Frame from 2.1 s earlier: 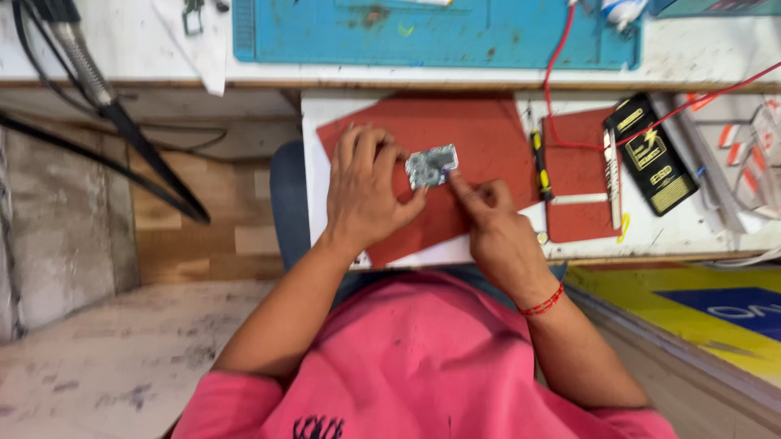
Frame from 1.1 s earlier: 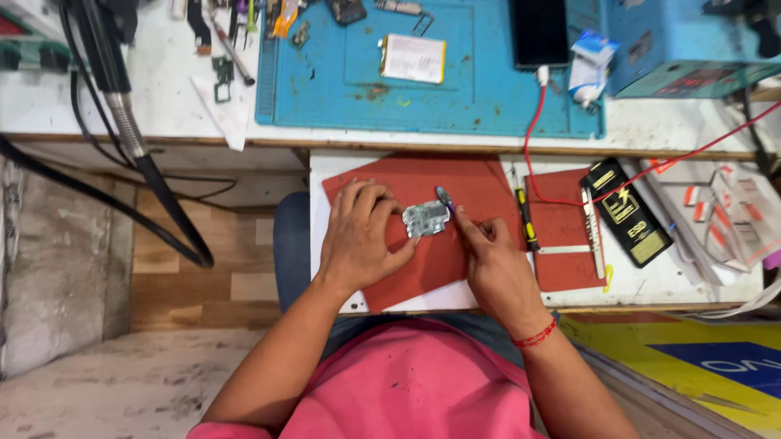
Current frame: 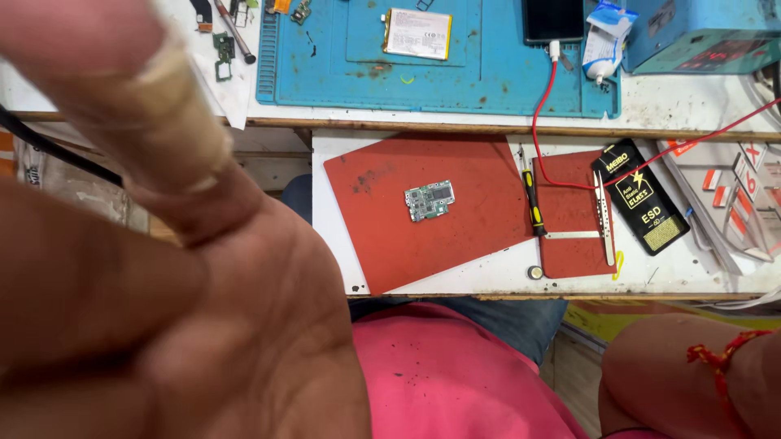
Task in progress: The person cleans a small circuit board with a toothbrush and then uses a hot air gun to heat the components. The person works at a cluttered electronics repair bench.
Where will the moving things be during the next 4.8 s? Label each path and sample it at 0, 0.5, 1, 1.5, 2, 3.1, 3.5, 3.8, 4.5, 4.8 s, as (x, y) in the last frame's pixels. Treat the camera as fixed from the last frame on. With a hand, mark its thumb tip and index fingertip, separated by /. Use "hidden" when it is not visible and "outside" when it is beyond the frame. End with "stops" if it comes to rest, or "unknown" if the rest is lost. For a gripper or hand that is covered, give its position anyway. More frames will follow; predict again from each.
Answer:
purple toothbrush: hidden hidden (477, 187) (455, 212) (439, 216) (459, 193) (440, 219) (456, 196) stops
small green circuit board: (430, 200) (430, 200) (430, 200) (459, 194) (454, 198) (445, 211) stops
left hand: (441, 236)/(385, 128) (429, 245)/(385, 158) (444, 238)/(419, 179) (438, 220)/(424, 187) (430, 226)/(417, 192) stops
right hand: (652, 255)/(672, 230) (666, 250)/(672, 229) (509, 234)/(498, 194) (488, 254)/(465, 210) (482, 257)/(446, 212) (495, 238)/(471, 196) (483, 256)/(446, 212) (491, 243)/(465, 208) (489, 237)/(463, 196) (489, 240)/(472, 204)

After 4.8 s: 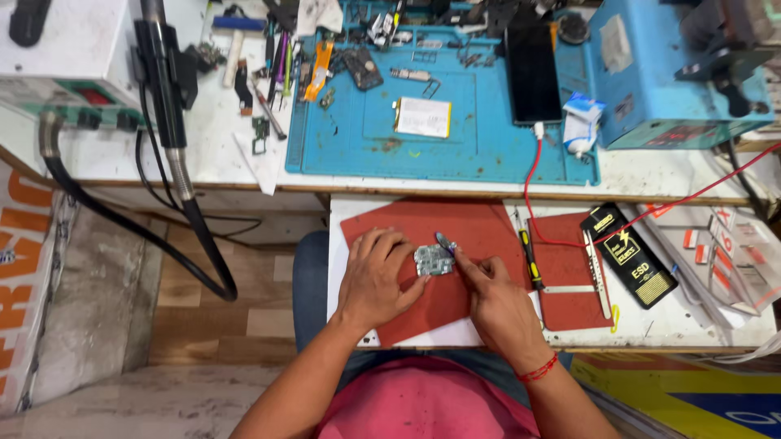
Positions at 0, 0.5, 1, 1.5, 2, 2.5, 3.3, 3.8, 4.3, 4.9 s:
purple toothbrush: (448, 245) (450, 247) (441, 262) (444, 265) (440, 262) (442, 268) (456, 249) (445, 263) (447, 267) (436, 245)
small green circuit board: (434, 260) (436, 260) (437, 254) (443, 251) stops
left hand: (423, 278)/(413, 247) (424, 281)/(413, 249) (425, 274)/(413, 241) (431, 275)/(417, 247) (432, 278)/(416, 245) (430, 280)/(414, 247) (436, 281)/(419, 252) (439, 278)/(425, 250) (431, 268)/(424, 252) (435, 278)/(421, 245)
right hand: (476, 288)/(459, 255) (480, 289)/(460, 255) (475, 292)/(446, 257) (480, 302)/(452, 266) (483, 307)/(450, 271) (483, 308)/(449, 266) (483, 293)/(465, 256) (484, 302)/(454, 266) (481, 303)/(457, 269) (469, 287)/(445, 251)

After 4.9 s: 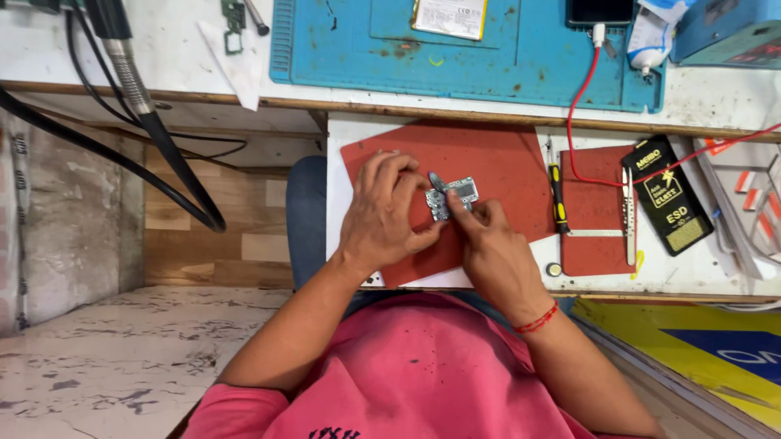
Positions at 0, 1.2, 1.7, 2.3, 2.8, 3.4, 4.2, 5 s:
purple toothbrush: (442, 188) (473, 187) (468, 186) (450, 205) (448, 222) (471, 185) (439, 213) (449, 212)
right hand: (476, 237)/(451, 195) (498, 242)/(482, 199) (495, 239)/(474, 198) (488, 247)/(457, 208) (479, 254)/(451, 209) (498, 231)/(478, 192) (481, 256)/(449, 215) (484, 252)/(457, 209)

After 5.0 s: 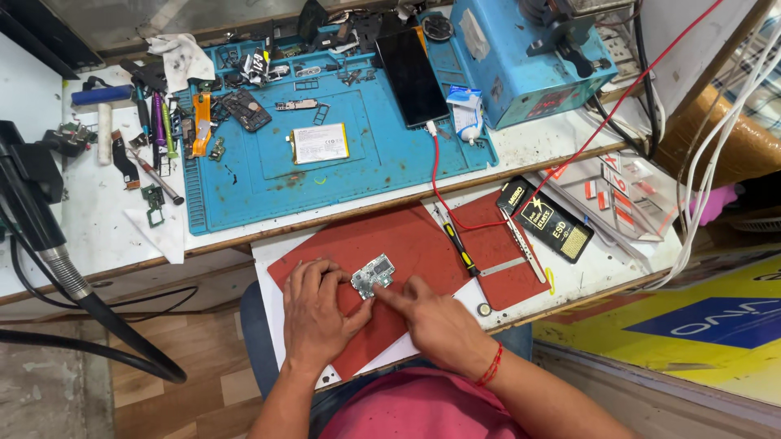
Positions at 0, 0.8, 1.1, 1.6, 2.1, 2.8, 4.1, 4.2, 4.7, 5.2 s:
purple toothbrush: (371, 287) (381, 253) (367, 283) (367, 294) (369, 289) (373, 282) (386, 252) (375, 287) stops
right hand: (411, 312)/(377, 282) (419, 296)/(386, 265) (414, 306)/(375, 278) (415, 312)/(372, 288) (413, 305)/(374, 283) (410, 304)/(376, 276) (419, 286)/(397, 255) (425, 316)/(384, 283) (414, 309)/(378, 282) (416, 311)/(383, 285)

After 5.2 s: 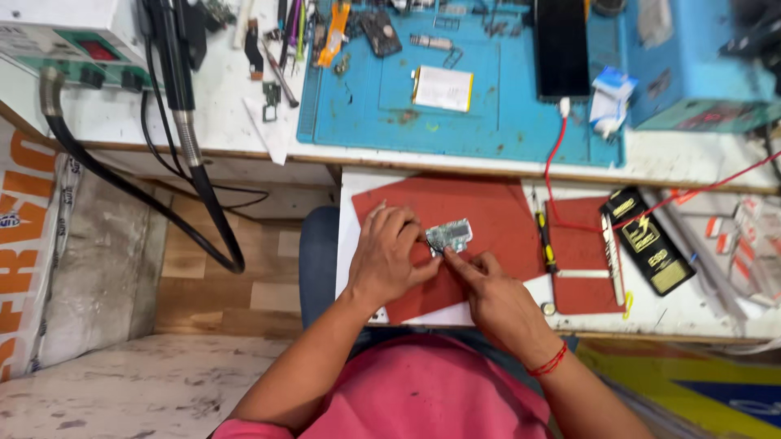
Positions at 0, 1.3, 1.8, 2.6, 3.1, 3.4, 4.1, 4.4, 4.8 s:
purple toothbrush: (442, 248) (445, 242) (444, 245) (462, 221) (453, 223) (439, 251) (460, 228) (454, 248) (451, 225)
right hand: (477, 284)/(451, 249) (478, 278)/(449, 244) (479, 278)/(450, 248) (492, 270)/(471, 231) (483, 269)/(460, 231) (479, 285)/(445, 249) (488, 280)/(460, 241) (485, 286)/(458, 241) (479, 272)/(460, 230)

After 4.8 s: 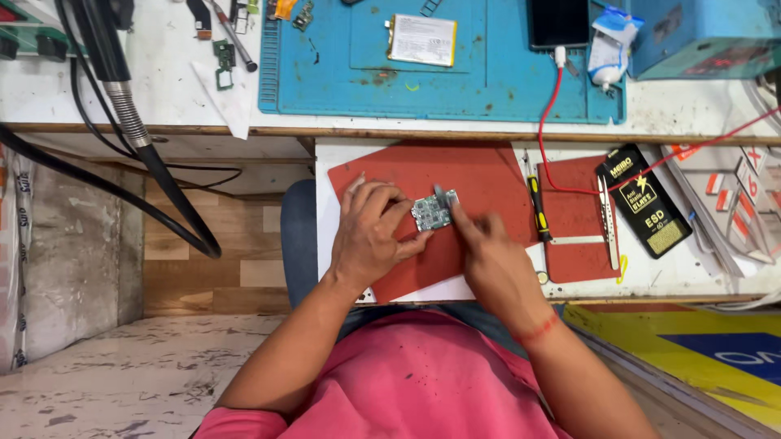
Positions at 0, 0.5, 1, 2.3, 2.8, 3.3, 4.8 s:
purple toothbrush: (445, 201) (474, 206) (491, 227) stops
black smartphone: (558, 23) (558, 23) (558, 23) outside outside outside outside
right hand: (477, 250)/(456, 207) (485, 226)/(485, 212) (524, 86)/(538, 79) (526, 14)/outside (522, 28)/outside (518, 34)/outside (509, 5)/outside

